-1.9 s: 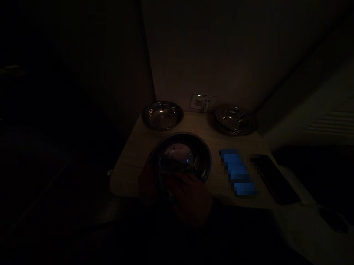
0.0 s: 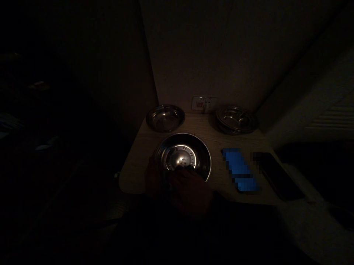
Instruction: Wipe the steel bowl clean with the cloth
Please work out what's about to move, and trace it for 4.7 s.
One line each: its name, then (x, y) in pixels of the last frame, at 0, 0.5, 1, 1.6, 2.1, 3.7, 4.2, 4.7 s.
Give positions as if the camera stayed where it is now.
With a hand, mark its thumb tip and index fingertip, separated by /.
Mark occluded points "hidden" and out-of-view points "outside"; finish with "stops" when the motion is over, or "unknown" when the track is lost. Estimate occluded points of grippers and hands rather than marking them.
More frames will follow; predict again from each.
dark cloth: (174, 177) (174, 176) (180, 180) (187, 181) (192, 181) (200, 179) (190, 179) (186, 178)
left hand: (157, 162)/(158, 156) (154, 159)/(161, 157) (159, 159)/(165, 153) stops
right hand: (170, 196)/(166, 176) (167, 192)/(163, 171) (175, 199)/(167, 180) (186, 194)/(174, 185) (182, 199)/(173, 186) (192, 196)/(184, 186) (180, 194)/(173, 181) (177, 190)/(171, 180)

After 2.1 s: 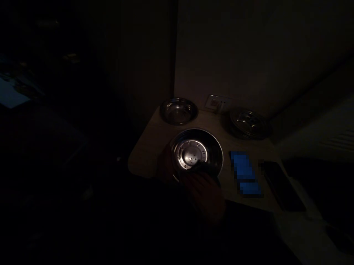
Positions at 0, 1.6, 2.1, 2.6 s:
dark cloth: (198, 174) (206, 174) (196, 172) (192, 171)
right hand: (185, 189)/(179, 176) (196, 188)/(189, 178) (184, 184)/(179, 171) (182, 180)/(177, 170)

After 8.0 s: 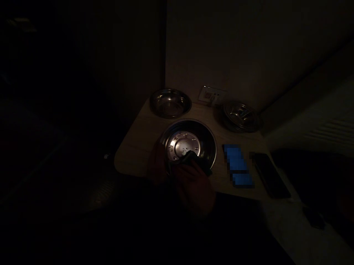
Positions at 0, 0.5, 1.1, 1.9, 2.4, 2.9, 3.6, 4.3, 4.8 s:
dark cloth: (190, 164) (189, 163) (200, 165) (193, 164) (206, 165) (208, 167) (203, 167) (192, 165) (202, 166)
right hand: (177, 182)/(169, 168) (178, 180)/(170, 167) (186, 182)/(177, 171) (180, 181)/(173, 169) (199, 184)/(188, 174) (199, 187)/(190, 176) (191, 185)/(181, 177) (183, 181)/(174, 174) (187, 181)/(177, 175)

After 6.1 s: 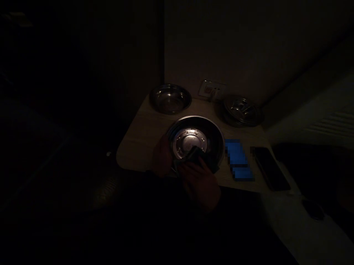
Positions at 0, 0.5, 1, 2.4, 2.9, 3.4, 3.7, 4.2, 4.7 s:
dark cloth: (195, 160) (209, 165) (216, 163) (204, 162) (205, 163) (201, 162) (188, 158) (204, 162) (188, 156)
left hand: (163, 135)/(174, 137) (174, 132)/(180, 129) (171, 133)/(181, 131) (184, 136)/(183, 137) (182, 137)/(178, 133) (176, 140)/(177, 138) (175, 139)/(177, 136) (176, 138)/(179, 139) (170, 136)/(176, 137)
right hand: (184, 177)/(176, 169) (204, 181)/(192, 172) (204, 179)/(195, 169) (188, 174)/(185, 167) (190, 176)/(185, 166) (186, 174)/(181, 162) (179, 165)/(175, 154) (188, 175)/(185, 168) (177, 165)/(174, 153)

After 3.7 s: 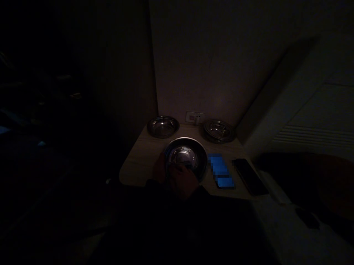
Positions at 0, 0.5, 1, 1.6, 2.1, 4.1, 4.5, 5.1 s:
dark cloth: (177, 172) (190, 174) (177, 170) (200, 172) (190, 176) (190, 175) (187, 174) (191, 175)
right hand: (170, 178)/(166, 169) (177, 186)/(175, 181) (168, 178)/(166, 168) (193, 187)/(183, 181) (178, 188)/(173, 179) (177, 183)/(174, 173) (174, 185)/(172, 174) (179, 187)/(175, 177)

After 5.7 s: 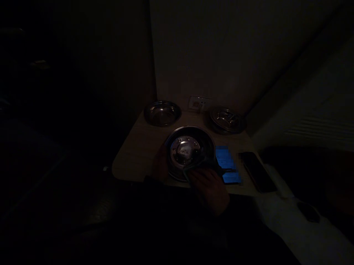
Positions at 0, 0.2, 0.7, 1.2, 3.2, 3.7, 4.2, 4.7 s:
dark cloth: (202, 169) (194, 170) (195, 169) (195, 167) (174, 166) (178, 166) (180, 168) (181, 167)
left hand: (163, 145)/(171, 140) (163, 147)/(170, 141) (164, 147)/(170, 141) (160, 148)/(169, 144) (160, 148)/(168, 148) (161, 147)/(169, 146) (164, 149)/(168, 144) (166, 151)/(168, 143)
right hand: (193, 183)/(185, 173) (181, 182)/(176, 172) (184, 183)/(178, 172) (183, 181)/(176, 172) (169, 172)/(166, 163) (171, 174)/(167, 166) stops

